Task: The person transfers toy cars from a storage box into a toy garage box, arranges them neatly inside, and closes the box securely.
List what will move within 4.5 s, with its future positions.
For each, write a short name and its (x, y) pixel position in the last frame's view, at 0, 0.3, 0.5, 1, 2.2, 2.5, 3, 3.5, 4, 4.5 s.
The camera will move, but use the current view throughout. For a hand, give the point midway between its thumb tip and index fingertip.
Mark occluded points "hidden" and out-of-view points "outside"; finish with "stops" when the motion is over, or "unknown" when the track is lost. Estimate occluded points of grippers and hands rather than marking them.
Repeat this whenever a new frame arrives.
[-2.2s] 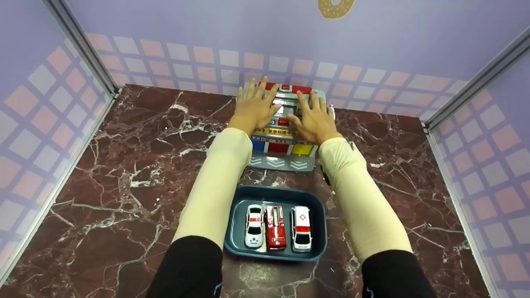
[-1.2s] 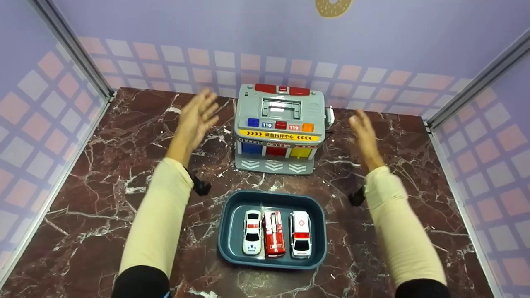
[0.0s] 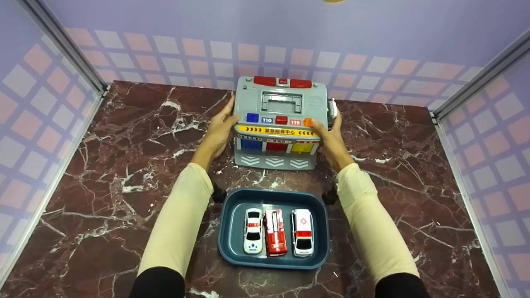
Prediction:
right hand: (321, 110) (320, 110) (320, 111) (321, 111) (316, 180) (304, 206) (299, 215) (302, 223) (301, 226) (300, 227)

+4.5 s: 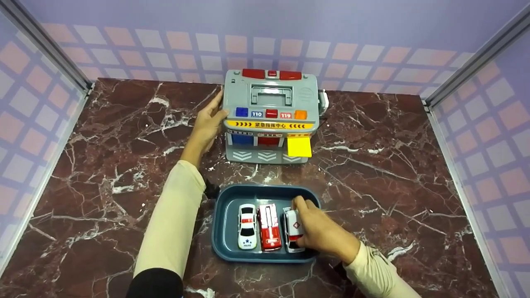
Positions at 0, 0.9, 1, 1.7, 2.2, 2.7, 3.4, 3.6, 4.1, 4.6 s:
white toy ambulance: (293, 229) (300, 220) (301, 219) (306, 204) (309, 197) (310, 193) (311, 183) (311, 182) (311, 175) (307, 173)
right hand: (294, 221) (298, 210) (299, 209) (306, 193) (310, 186) (313, 181) (315, 174) (314, 173) (312, 168) (308, 166)

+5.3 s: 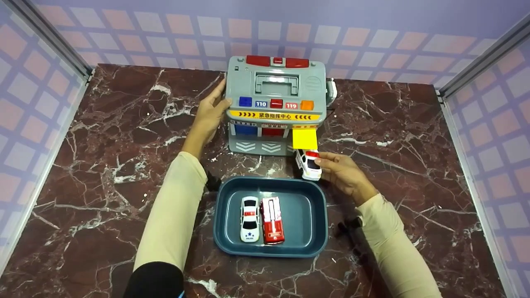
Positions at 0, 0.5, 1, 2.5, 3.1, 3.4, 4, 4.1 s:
white toy ambulance: (309, 164) (306, 162) (304, 161) (301, 158) stops
right hand: (310, 154) (309, 151) (308, 150) (304, 145) (304, 143) stops

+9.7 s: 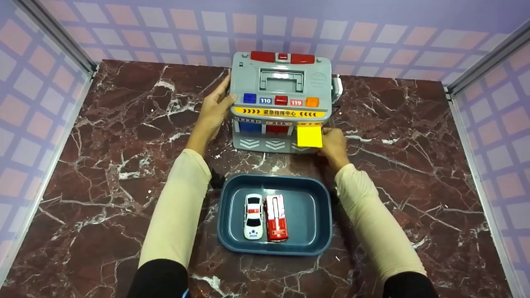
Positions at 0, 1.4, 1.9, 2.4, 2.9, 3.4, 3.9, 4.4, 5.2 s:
yellow toy garage door: (310, 137) (306, 137) (304, 133) (302, 132) (301, 130) (302, 130) (301, 130) hidden hidden
right hand: (310, 133) (304, 113) (305, 112) (307, 111) (308, 110) (308, 108) (304, 111) (274, 104) (276, 107)

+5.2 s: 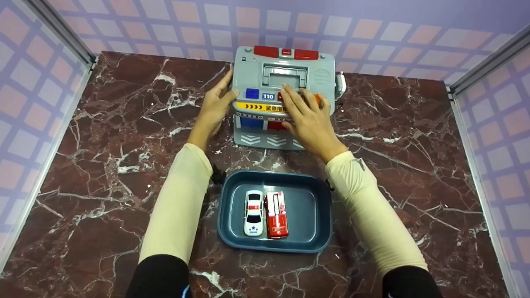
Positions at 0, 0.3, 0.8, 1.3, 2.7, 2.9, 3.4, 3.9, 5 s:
right hand: (279, 103) (279, 103) (281, 103) (286, 119) (276, 175) (275, 178) (273, 189) (273, 197) (276, 205)

